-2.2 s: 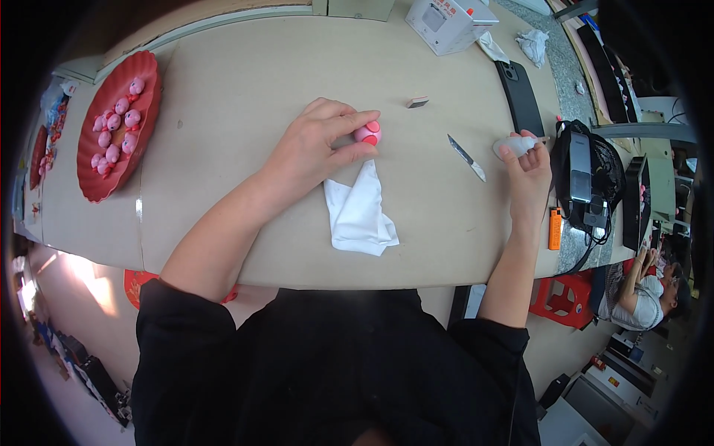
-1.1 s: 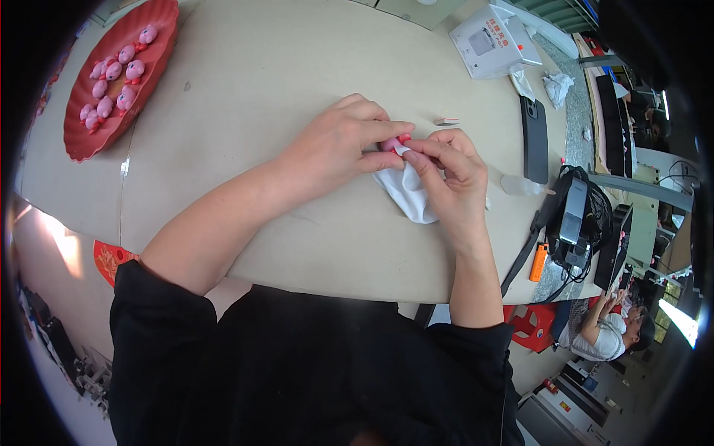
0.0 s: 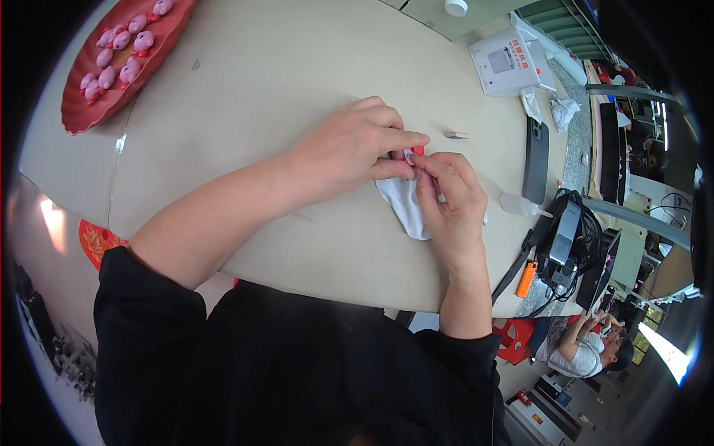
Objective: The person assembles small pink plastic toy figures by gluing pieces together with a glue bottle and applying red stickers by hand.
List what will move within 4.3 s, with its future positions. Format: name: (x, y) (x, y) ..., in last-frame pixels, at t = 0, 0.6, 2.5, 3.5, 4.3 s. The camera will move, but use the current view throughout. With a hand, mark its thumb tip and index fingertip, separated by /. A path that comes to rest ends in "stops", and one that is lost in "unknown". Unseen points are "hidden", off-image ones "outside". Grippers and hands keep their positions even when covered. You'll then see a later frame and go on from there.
white cloth: (404, 204) (418, 207) (410, 215) (403, 211) (395, 216)
left hand: (401, 172)/(424, 143) (418, 187)/(429, 155) (390, 174)/(412, 144) (396, 174)/(418, 145) (396, 176)/(420, 149)

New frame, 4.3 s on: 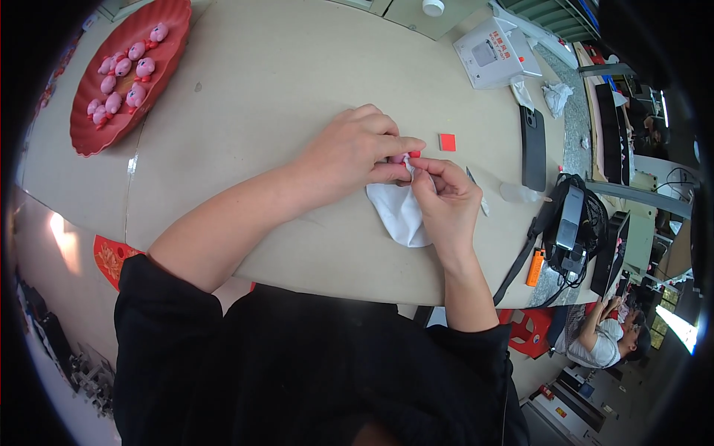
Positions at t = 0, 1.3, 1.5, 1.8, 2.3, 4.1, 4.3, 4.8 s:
pink toy figure with red feet: (404, 157) (396, 151) (398, 156) (394, 158) (393, 157) stops
left hand: (400, 175)/(420, 147) (393, 169)/(414, 142) (394, 162)/(414, 146) (387, 162)/(401, 145) stops
right hand: (418, 173)/(414, 162) (418, 158)/(411, 149) (414, 160)/(403, 154) (409, 166)/(399, 158) (405, 165)/(396, 161) stops

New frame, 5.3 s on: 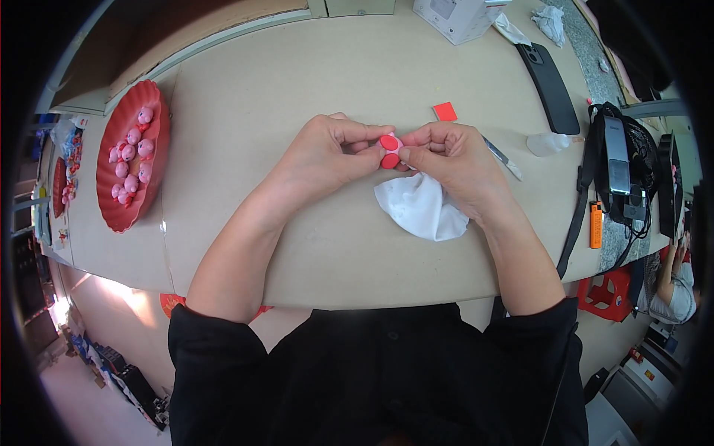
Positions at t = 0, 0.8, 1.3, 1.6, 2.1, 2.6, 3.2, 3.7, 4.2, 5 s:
pink toy figure with red feet: (389, 151) (389, 151) (390, 150) (390, 150) (392, 150) (395, 155) (394, 154) (394, 154) (394, 153) (396, 131)
left hand: (382, 155)/(395, 136) (386, 155)/(397, 136) (384, 155)/(395, 136) (384, 155)/(395, 137) (385, 155)/(396, 137) (384, 163)/(402, 142) (388, 158)/(404, 140) (387, 158)/(405, 142) (390, 157)/(406, 141) (398, 142)/(404, 117)

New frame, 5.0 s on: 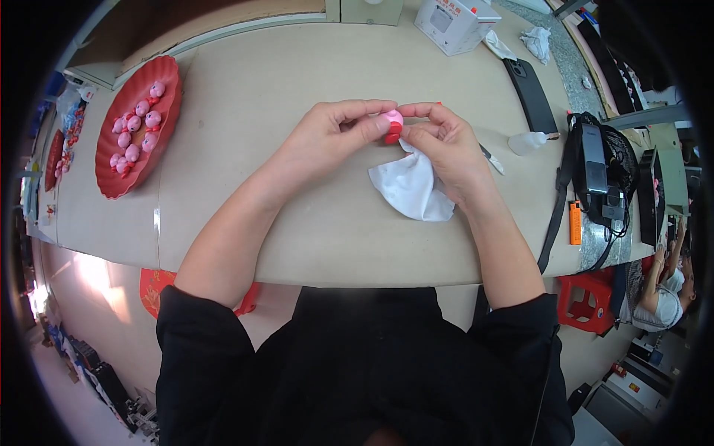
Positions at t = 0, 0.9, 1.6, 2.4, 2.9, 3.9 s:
pink toy figure with red feet: (390, 125) (393, 122) (393, 130) (391, 142) (392, 145) (394, 149)
white cloth: (412, 187) (410, 183) (412, 187) (410, 191) (408, 195) (414, 202)
left hand: (392, 132)/(398, 113) (396, 145)/(397, 102) (391, 153)/(399, 105) (386, 159)/(403, 121) (392, 164)/(404, 126) (400, 175)/(412, 130)
right hand: (406, 131)/(400, 118) (404, 136)/(410, 111) (403, 147)/(402, 116) (397, 154)/(396, 134) (396, 156)/(396, 139) (399, 160)/(390, 152)

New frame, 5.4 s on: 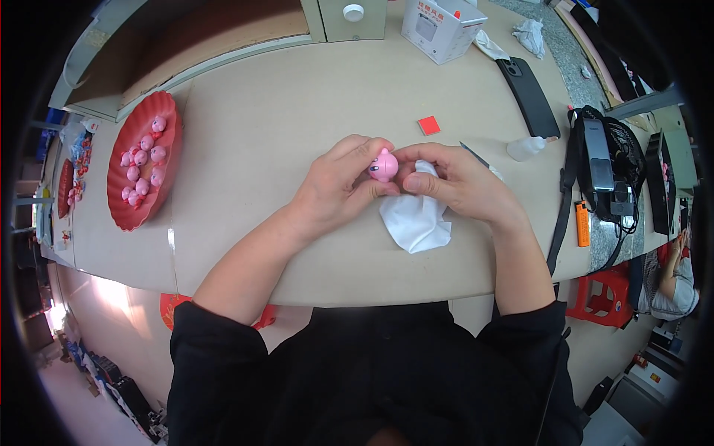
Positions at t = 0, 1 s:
translucent glue bottle: (525, 147) (532, 122)
right hand: (404, 184)/(397, 174) (536, 122)/(530, 102)

